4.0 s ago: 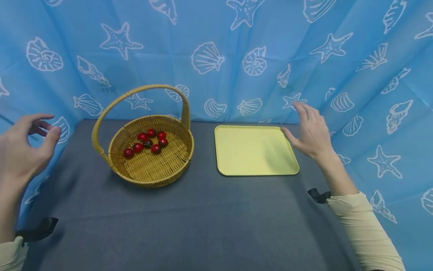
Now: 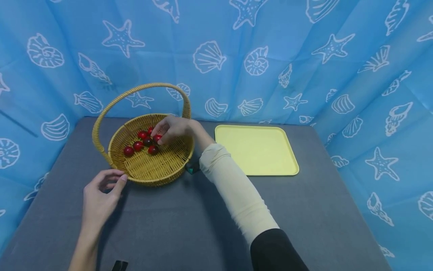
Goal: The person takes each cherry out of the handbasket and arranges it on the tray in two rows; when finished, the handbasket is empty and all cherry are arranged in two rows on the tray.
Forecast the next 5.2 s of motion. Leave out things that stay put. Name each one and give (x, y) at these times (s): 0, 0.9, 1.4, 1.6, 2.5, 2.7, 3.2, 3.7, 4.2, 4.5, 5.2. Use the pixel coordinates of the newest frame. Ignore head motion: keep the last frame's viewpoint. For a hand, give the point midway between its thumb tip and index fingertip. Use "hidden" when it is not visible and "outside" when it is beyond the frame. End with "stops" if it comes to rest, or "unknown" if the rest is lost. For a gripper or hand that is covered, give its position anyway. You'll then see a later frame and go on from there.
red cherry: (158, 139) (180, 122) (215, 112) (223, 112) (234, 123) (234, 126) (229, 131) (226, 133) stops
right hand: (159, 140) (183, 122) (217, 112) (225, 112) (238, 124) (237, 127) (231, 133) (228, 134) (230, 132) (231, 130) (222, 121)

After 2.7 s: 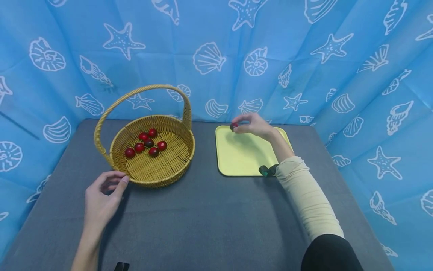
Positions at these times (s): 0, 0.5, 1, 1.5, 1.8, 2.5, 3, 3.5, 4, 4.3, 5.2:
red cherry: (234, 126) (229, 132) (227, 133) stops
right hand: (237, 128) (232, 133) (229, 134) (230, 133) (231, 130) (222, 122) (203, 123) (177, 126) (157, 130) (155, 130) (161, 147)

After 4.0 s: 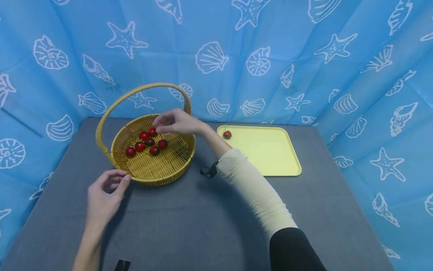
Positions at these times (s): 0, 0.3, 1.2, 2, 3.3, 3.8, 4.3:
red cherry: (162, 144) (162, 144) (161, 147) (160, 143) (221, 121) (240, 123) (244, 132)
right hand: (159, 129) (157, 129) (163, 146) (163, 144) (223, 125) (243, 126) (248, 133)

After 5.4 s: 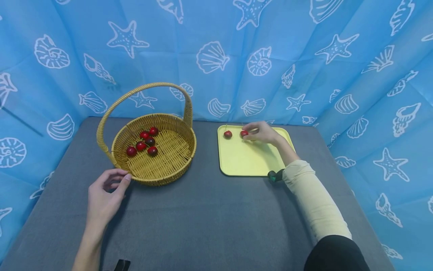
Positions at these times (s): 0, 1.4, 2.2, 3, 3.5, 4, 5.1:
red cherry: (152, 151) (152, 151) (152, 151) (152, 151) (152, 151) (152, 150) (159, 139)
right hand: (248, 134) (227, 123) (181, 131) (160, 134) (157, 141) (156, 149) (162, 140)

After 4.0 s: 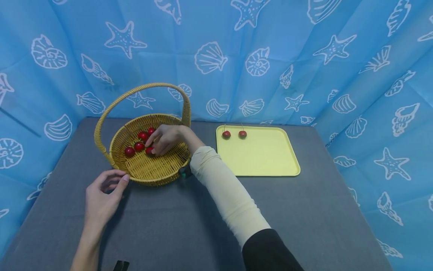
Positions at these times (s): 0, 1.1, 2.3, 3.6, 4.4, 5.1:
red cherry: (150, 151) (157, 139) (237, 133) (260, 135) stops
right hand: (155, 149) (161, 140) (241, 135) (264, 135) (266, 133) (242, 129)

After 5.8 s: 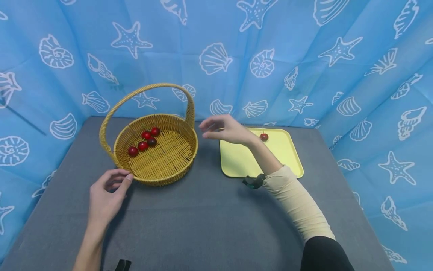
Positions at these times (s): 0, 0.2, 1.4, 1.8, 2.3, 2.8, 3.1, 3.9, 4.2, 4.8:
dark purple cherry: (152, 142) (152, 142) (152, 142) (152, 142) (152, 142) (151, 144) (151, 148) (153, 152) (152, 145) (164, 135)
right hand: (206, 133) (195, 132) (155, 126) (155, 135) (152, 137) (155, 141) (158, 143) (156, 151) (155, 145) (166, 136)

